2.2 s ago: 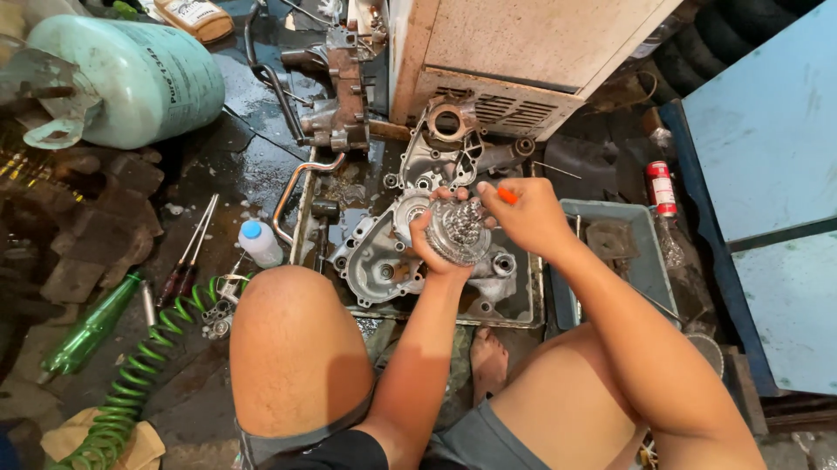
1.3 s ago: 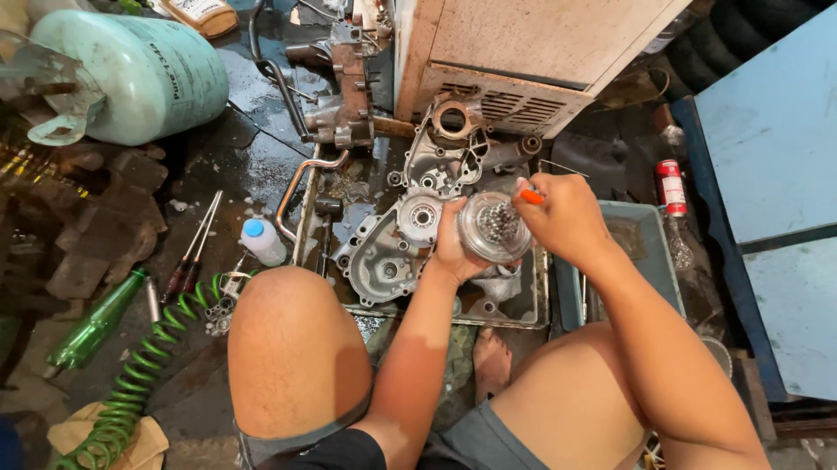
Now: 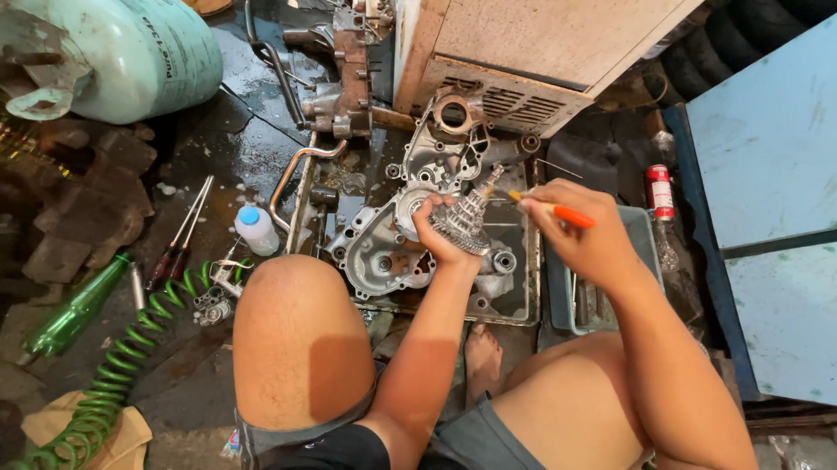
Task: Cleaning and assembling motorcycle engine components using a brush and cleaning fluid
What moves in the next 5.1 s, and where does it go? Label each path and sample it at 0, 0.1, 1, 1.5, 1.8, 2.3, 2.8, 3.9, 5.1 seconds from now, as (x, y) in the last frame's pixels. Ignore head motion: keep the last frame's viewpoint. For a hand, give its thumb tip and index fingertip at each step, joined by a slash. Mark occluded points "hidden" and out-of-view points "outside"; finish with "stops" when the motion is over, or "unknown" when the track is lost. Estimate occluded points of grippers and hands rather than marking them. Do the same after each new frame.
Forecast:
orange-handled paintbrush: (539, 205) (528, 225) (526, 207) (518, 217) (526, 203) (521, 208) (524, 212) (528, 226) (530, 216)
right hand: (528, 210)/(526, 206) (517, 225)/(508, 236) (513, 203)/(511, 220) (507, 215)/(511, 236) (515, 202)/(511, 216) (508, 207)/(508, 226) (513, 209)/(510, 232) (506, 218)/(504, 250) (514, 205)/(501, 232)

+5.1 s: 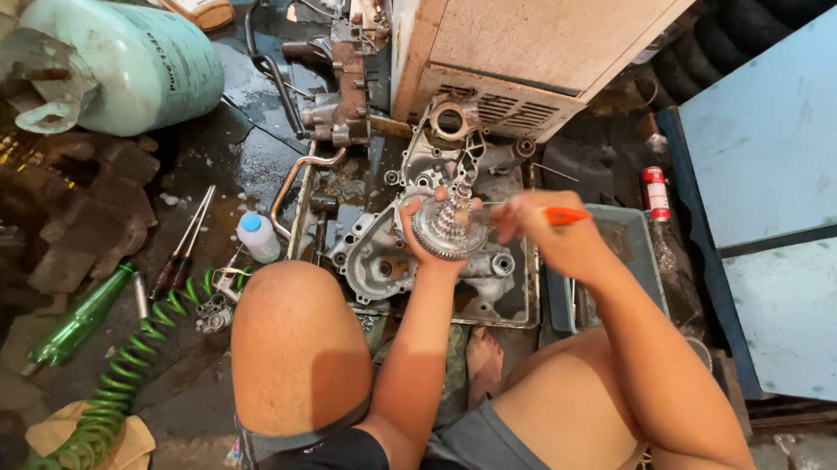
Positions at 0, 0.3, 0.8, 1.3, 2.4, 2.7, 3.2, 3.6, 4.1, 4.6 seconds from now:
steel transmission gear shaft: (451, 222) (450, 221) (455, 222) (453, 221) (452, 221) (452, 221) (468, 228) (486, 230) (511, 221) (485, 231)
orange-handled paintbrush: (527, 215) (522, 223) (518, 215) (515, 218) (521, 231) (521, 229) (523, 203) (535, 202) (573, 196) (566, 202)
left hand: (413, 202)/(437, 198) (415, 200)/(440, 197) (414, 199)/(432, 203) (414, 194)/(426, 205) (412, 202)/(427, 214) (413, 201)/(428, 211) (432, 202)/(449, 201) (439, 196)/(478, 181) (461, 207)/(490, 176) (444, 211)/(458, 216)
right hand: (512, 205)/(499, 232) (507, 215)/(495, 242) (502, 209)/(500, 227) (501, 210)/(502, 227) (500, 225)/(501, 254) (501, 219)/(504, 246) (497, 199)/(512, 218) (517, 188)/(534, 218) (555, 181)/(569, 209) (544, 181)/(547, 205)

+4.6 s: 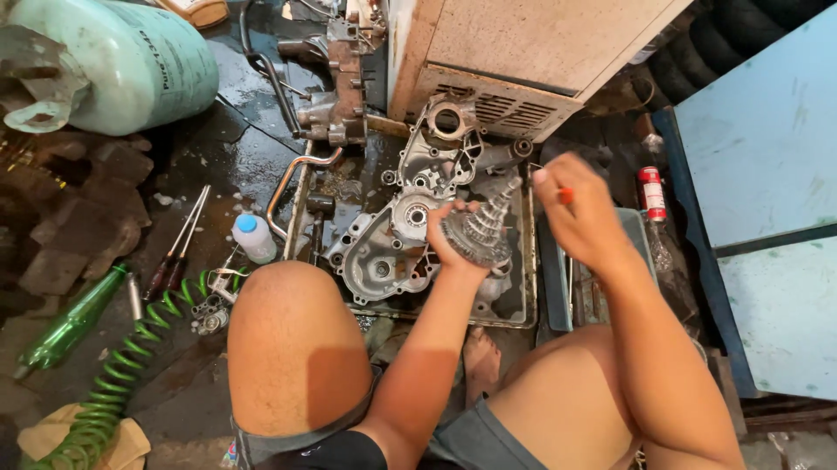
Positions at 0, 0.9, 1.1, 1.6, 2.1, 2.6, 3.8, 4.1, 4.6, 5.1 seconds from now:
steel transmission gear shaft: (484, 226) (459, 220) (457, 218) (454, 218) (454, 217) (452, 216) (391, 232) (386, 266) (406, 285) (427, 292)
orange-handled paintbrush: (565, 196) (520, 221) (513, 224) (516, 221) (520, 210) (512, 214) (487, 251) (477, 277) (467, 306) (490, 278)
left hand: (442, 206)/(456, 211) (421, 200)/(430, 214) (417, 195)/(427, 211) (415, 198)/(426, 210) (413, 198)/(424, 211) (410, 199)/(422, 210) (348, 221)/(366, 215) (355, 261)/(356, 245) (383, 285)/(377, 267) (399, 284)/(404, 267)
right hand: (542, 175)/(546, 199) (505, 214)/(509, 233) (498, 226)/(504, 245) (498, 218)/(496, 232) (506, 206)/(504, 224) (494, 208)/(496, 225) (460, 243)/(459, 246) (474, 279)/(460, 271) (460, 315)/(449, 301) (463, 262)/(475, 282)

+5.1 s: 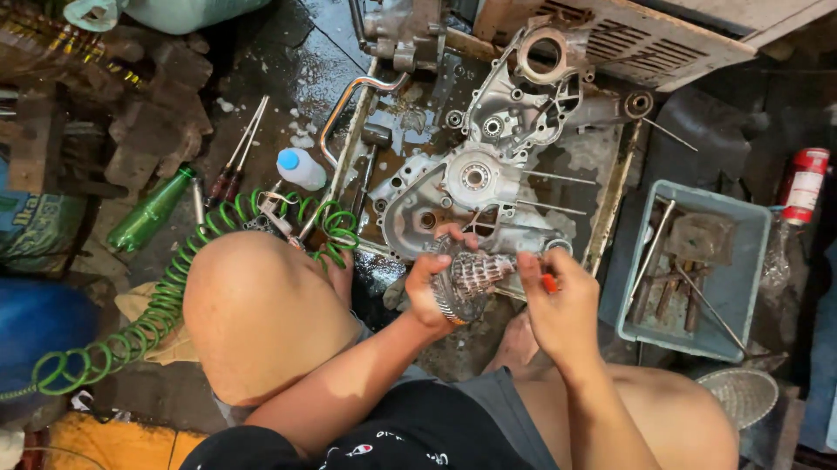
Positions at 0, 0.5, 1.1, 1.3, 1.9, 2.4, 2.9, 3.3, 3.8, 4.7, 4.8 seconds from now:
steel transmission gear shaft: (471, 275) (485, 279) (440, 251) (440, 251) (436, 249) (438, 251) (458, 264) (469, 243) (468, 235) (462, 240) (461, 242)
orange-handled paintbrush: (549, 282) (548, 280) (531, 428) (493, 432) (479, 423) (475, 430) (523, 260) (548, 243) (586, 229) (537, 261) (506, 301)
left hand: (442, 257)/(453, 235) (460, 251)/(500, 232) (405, 245)/(413, 218) (406, 246)/(411, 217) (404, 243)/(407, 218) (407, 246)/(408, 219) (432, 257)/(436, 219) (418, 206)/(489, 202) (421, 204)/(445, 204) (416, 213)/(427, 220) (413, 212)/(424, 218)
right hand: (521, 257)/(529, 279) (530, 247)/(537, 283) outside/(515, 410) (504, 451)/(502, 433) (486, 458)/(482, 419) (489, 441)/(480, 422) (485, 243)/(502, 268) (504, 222)/(544, 266) (615, 205)/(569, 214) (533, 260)/(525, 271) (487, 295)/(485, 308)

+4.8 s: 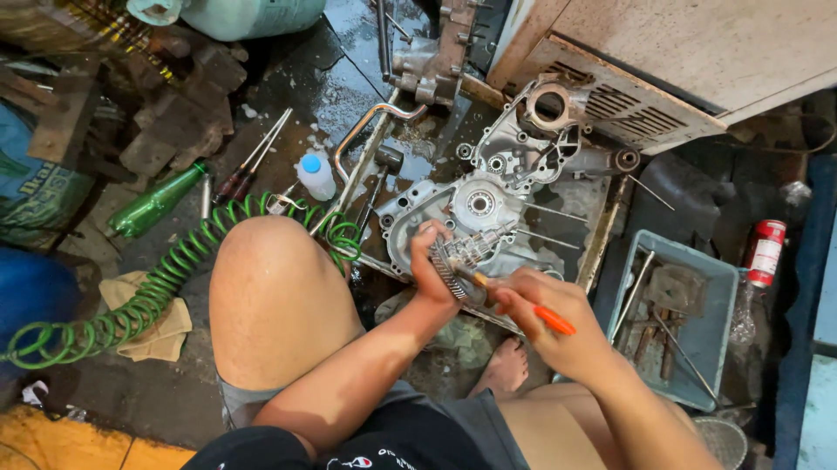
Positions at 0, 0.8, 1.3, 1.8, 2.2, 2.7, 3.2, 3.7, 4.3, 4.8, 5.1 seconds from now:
steel transmission gear shaft: (463, 258) (445, 250) (440, 245) (441, 244) (447, 251) (448, 249) (449, 251) (449, 249) (448, 247) (452, 250) (452, 253)
orange-handled paintbrush: (513, 298) (485, 346) (470, 376) (531, 298) (506, 297) (521, 277) (534, 280) (536, 287) (528, 292) (518, 298) (533, 276)
left hand: (422, 226)/(431, 233) (402, 227)/(422, 233) (397, 224)/(415, 228) (397, 221)/(413, 225) (411, 228)/(426, 225) (403, 222)/(431, 228) (407, 222)/(441, 225) (406, 222)/(440, 227) (409, 226)/(436, 226) (410, 227)/(433, 231) (411, 219)/(432, 228)
right hand: (497, 290)/(492, 304) (497, 397)/(483, 398) (481, 448)/(487, 411) (530, 339)/(509, 315) (501, 302)/(482, 293) (519, 275)/(510, 290) (536, 275)/(522, 293) (539, 280)/(521, 303) (526, 285)/(506, 289) (513, 296)/(491, 284) (526, 272)/(520, 278)

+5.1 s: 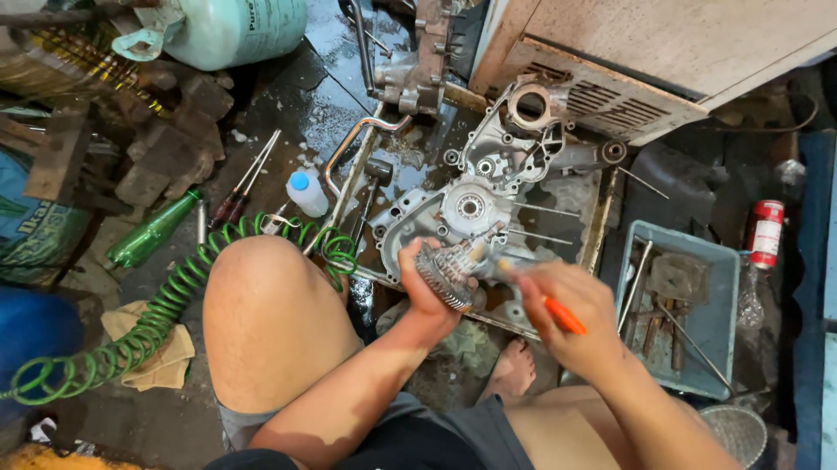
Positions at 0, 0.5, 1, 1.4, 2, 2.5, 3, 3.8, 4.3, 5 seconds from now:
steel transmission gear shaft: (452, 268) (456, 266) (469, 277) (477, 282) (514, 284) (520, 270) (508, 282) (458, 279) (451, 273) (451, 274)
orange-handled paintbrush: (530, 287) (532, 285) (582, 266) (551, 270) (553, 281) (599, 278) (588, 265) (541, 300) (531, 304) (541, 312)
left hand: (410, 237)/(431, 244) (414, 235)/(434, 244) (428, 240)/(451, 242) (440, 243)/(466, 241) (474, 240)/(539, 257) (455, 218)/(501, 208) (466, 226)/(518, 243) (411, 250)/(435, 264) (403, 247)/(429, 263) (404, 243)/(431, 262)
right hand: (522, 283)/(517, 290) (521, 279)/(516, 285) (559, 241)/(538, 249) (525, 255)/(544, 294) (547, 258)/(576, 283) (580, 244)/(609, 282) (564, 247)/(589, 293) (535, 305)/(520, 301) (524, 299)/(530, 325) (533, 304)/(528, 329)

